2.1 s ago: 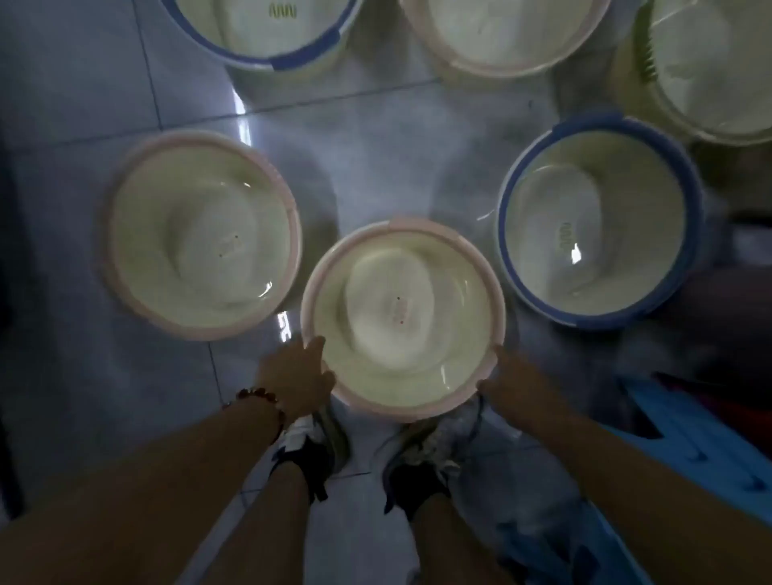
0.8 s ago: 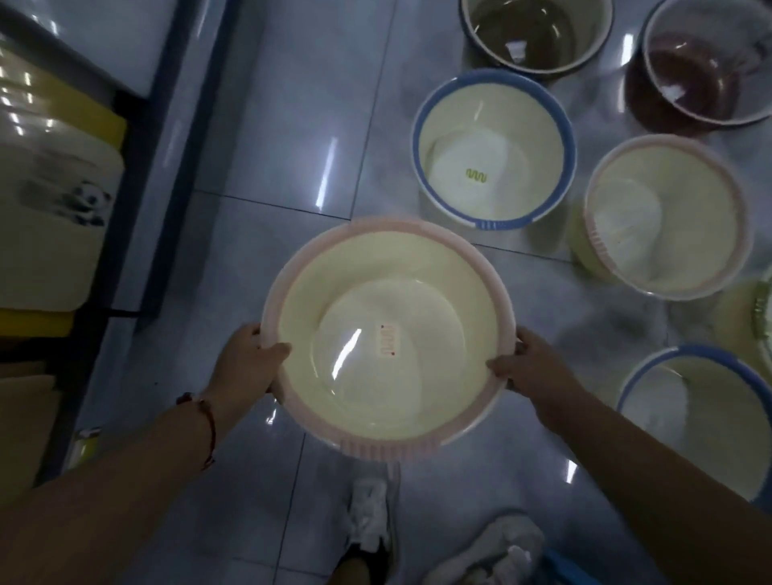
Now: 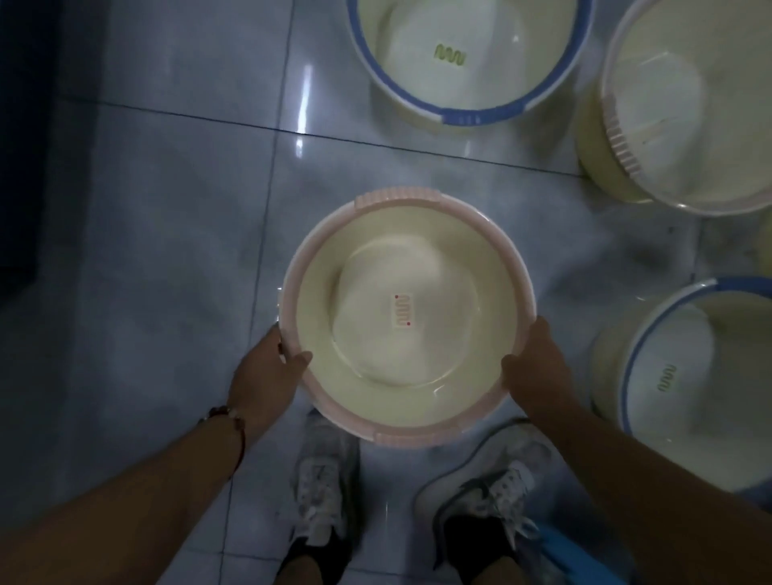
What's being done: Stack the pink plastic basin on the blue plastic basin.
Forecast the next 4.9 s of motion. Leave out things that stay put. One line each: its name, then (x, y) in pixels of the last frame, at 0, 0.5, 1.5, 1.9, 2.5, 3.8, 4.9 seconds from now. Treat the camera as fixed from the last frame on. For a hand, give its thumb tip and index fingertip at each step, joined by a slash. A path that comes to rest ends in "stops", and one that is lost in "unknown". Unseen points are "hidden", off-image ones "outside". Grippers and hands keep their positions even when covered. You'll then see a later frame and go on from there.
pink-rimmed cream plastic basin: (407, 316) (502, 297) (511, 260) (511, 260) (511, 260) hidden hidden
blue-rimmed cream plastic basin: (706, 386) (706, 386) (706, 386) (715, 380) outside (644, 294) (521, 300)
left hand: (308, 351)/(303, 340) (414, 314)/(399, 304) (679, 373)/(687, 338) (662, 366)/(659, 327) (767, 371)/outside (537, 399)/(547, 389) (499, 397)/(484, 402)
right hand: (511, 358)/(525, 328) (607, 366)/(632, 332) (746, 486)/outside (712, 469)/(702, 483) outside outside (610, 222)/(582, 183)

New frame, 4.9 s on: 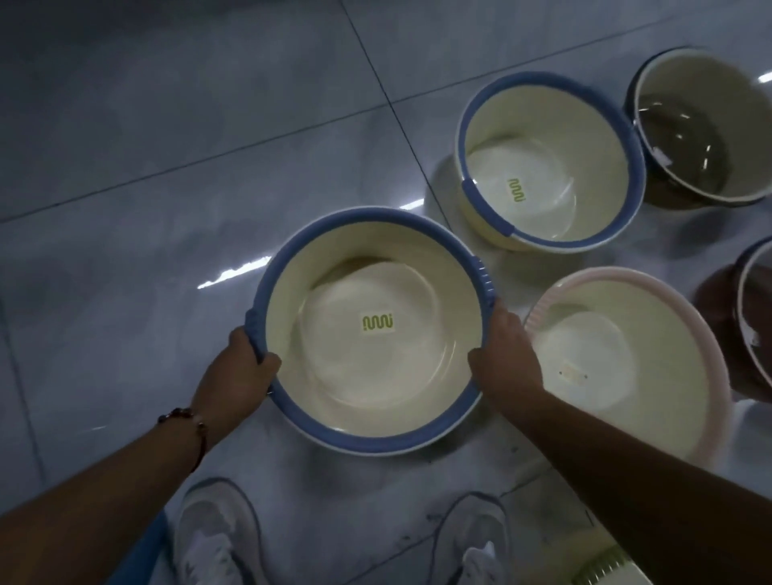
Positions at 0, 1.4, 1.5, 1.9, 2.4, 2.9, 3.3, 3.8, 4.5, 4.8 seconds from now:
blue-rimmed cream plastic basin: (372, 329) (373, 307) (373, 307) (373, 307) (373, 307) (373, 307) (373, 307) hidden hidden hidden
blue-rimmed cream plastic basin: (549, 162) (546, 166) (547, 166) (557, 168) (553, 126) (394, 349) (380, 293) (373, 335) (403, 375) (403, 375)
left hand: (272, 357)/(261, 349) (389, 285)/(382, 235) (392, 286)/(387, 236) (378, 298)/(377, 247) (337, 288)/(326, 238) (216, 403)/(219, 399) (255, 354)/(259, 340) (288, 384)/(270, 399) (370, 394)/(371, 331) (513, 419)/(532, 342)
right hand: (475, 348)/(489, 305) (509, 244)/(525, 236) (527, 219)/(524, 233) (556, 209)/(547, 219) (671, 203)/(686, 219) (664, 269)/(663, 298) (524, 336)/(540, 277) (473, 391)/(497, 299) (524, 402)/(526, 330) (556, 422)/(555, 348)

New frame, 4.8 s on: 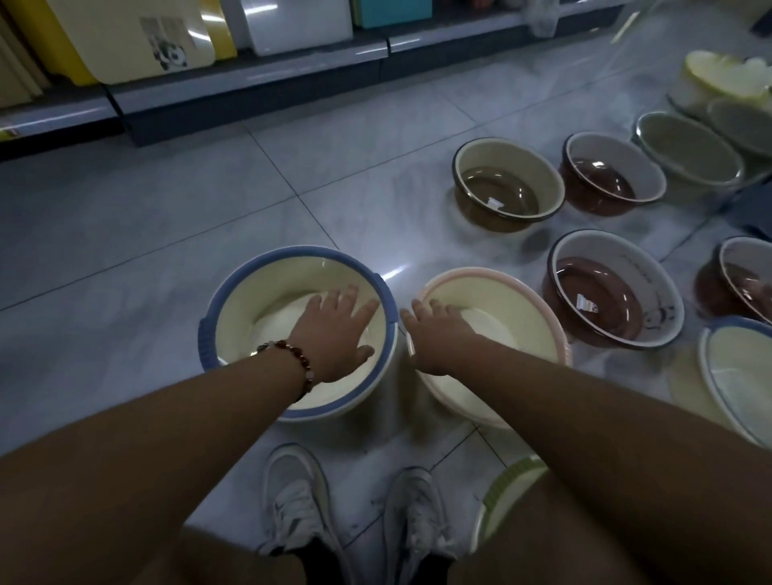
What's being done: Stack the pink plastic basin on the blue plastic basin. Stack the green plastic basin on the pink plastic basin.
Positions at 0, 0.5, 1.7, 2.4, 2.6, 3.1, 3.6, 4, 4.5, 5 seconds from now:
pink-rimmed cream plastic basin: (490, 346) (485, 346) (465, 248) (339, 271) (306, 293) (298, 325) (383, 305) (484, 300) (509, 305) (509, 305)
green-rimmed cream plastic basin: (507, 499) (507, 499) (507, 499) (507, 499) (507, 499) (507, 499) (507, 499) (507, 499) (507, 499) (623, 494)
left hand: (373, 342)/(375, 292) (388, 349)/(394, 302) (341, 297)/(328, 280) (248, 302)/(238, 290) (205, 318)/(201, 303) (223, 365)/(206, 363) (315, 332)/(298, 321) (419, 306)/(406, 288) (515, 357)/(531, 304) (475, 353)/(485, 311)
right hand: (412, 348)/(402, 302) (444, 369)/(452, 382) (494, 291)/(496, 296) (385, 316)/(395, 326) (388, 304)/(396, 315) (382, 345)/(399, 318) (456, 340)/(472, 309) (536, 359)/(559, 336) (531, 420)/(563, 401) (508, 467)/(533, 449)

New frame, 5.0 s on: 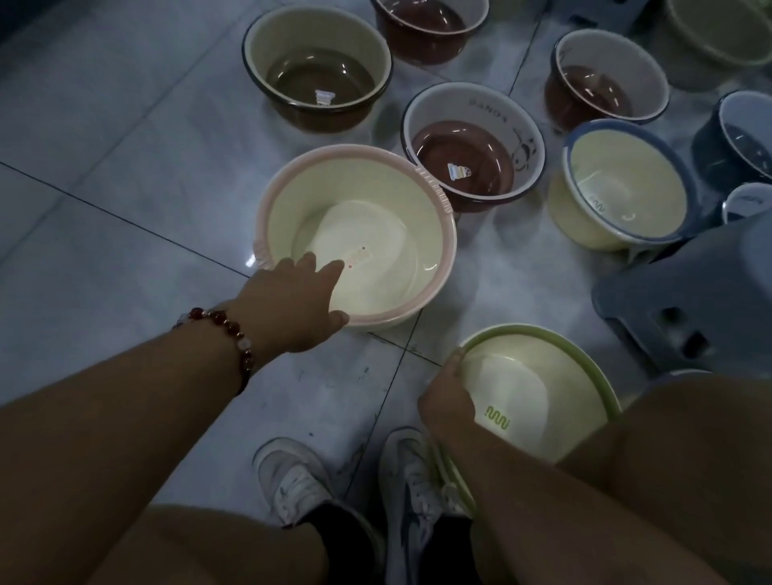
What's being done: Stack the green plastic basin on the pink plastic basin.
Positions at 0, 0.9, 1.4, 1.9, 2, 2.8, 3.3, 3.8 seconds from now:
green-rimmed cream plastic basin: (527, 410) (526, 187) (597, 196) (419, 166) (398, 170) (425, 242) (527, 304) (558, 298)
left hand: (347, 310)/(340, 253) (601, 216)/(503, 246) (456, 218)/(463, 225) (322, 237)/(318, 236) (316, 234)/(309, 235) (349, 295)/(341, 308) (451, 342)/(430, 328) (466, 341)/(435, 346)
right hand: (440, 381)/(456, 351) (550, 284)/(537, 264) (581, 264)/(566, 233) (523, 207)/(517, 203) (494, 215)/(493, 203) (488, 293)/(485, 288) (572, 359)/(610, 312) (579, 360)/(611, 313)

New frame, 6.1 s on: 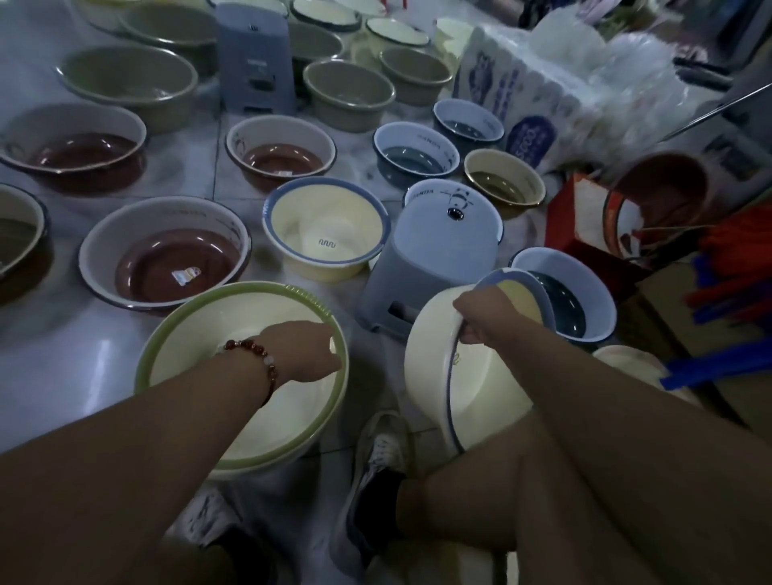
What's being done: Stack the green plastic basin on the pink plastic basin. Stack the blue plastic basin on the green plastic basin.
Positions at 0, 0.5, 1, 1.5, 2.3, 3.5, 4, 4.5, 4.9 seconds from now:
blue-rimmed cream plastic basin: (480, 362) (424, 264) (286, 255) (241, 307) (242, 365) (291, 348) stops
green-rimmed cream plastic basin: hidden hidden hidden hidden hidden (445, 560) (445, 560) (489, 446) (477, 410)
left hand: (345, 355)/(332, 329) (373, 263)/(376, 293) (254, 325)/(257, 330) (155, 365)/(152, 380) (161, 408)/(149, 427) (264, 374)/(259, 330) (362, 375)/(372, 343) (348, 376)/(351, 352) (347, 333)/(342, 302)
right hand: (458, 304)/(454, 305) (350, 302)/(352, 297) (248, 332)/(255, 325) (349, 300)/(358, 297) (342, 359)/(340, 365) (360, 366)/(362, 333) unknown

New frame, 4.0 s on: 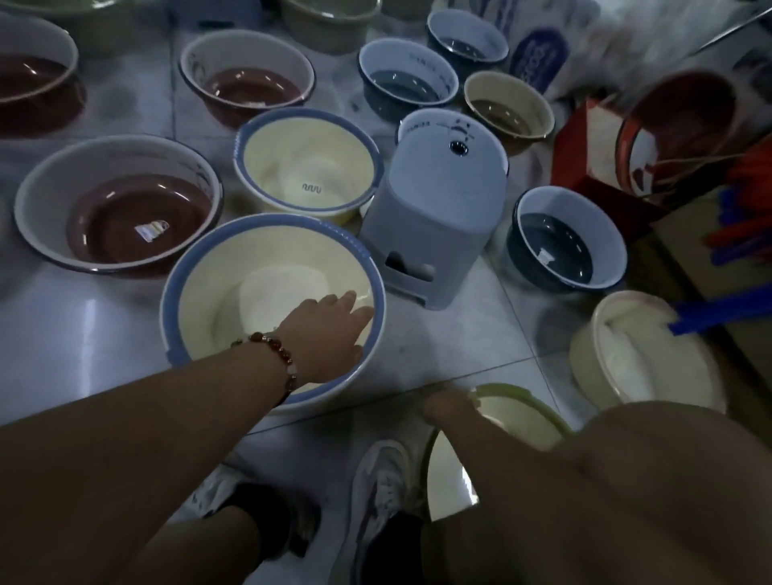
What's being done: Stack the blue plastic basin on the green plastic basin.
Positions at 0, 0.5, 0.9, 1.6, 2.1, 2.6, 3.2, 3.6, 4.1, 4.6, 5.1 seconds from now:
green-rimmed cream plastic basin: (495, 449) (501, 406) (497, 377) (582, 260) (346, 240) (265, 265) (298, 299) (398, 327) (431, 334) (419, 334) (445, 357)
left hand: (361, 341)/(371, 304) (344, 342)/(347, 314) (341, 294)/(333, 257) (385, 238)/(357, 260) (246, 297)/(243, 294) (181, 316)/(181, 317) (219, 354)/(204, 370) (313, 376)/(300, 372) (329, 374)/(314, 380) (327, 382)/(300, 381) (543, 359)/(543, 306)

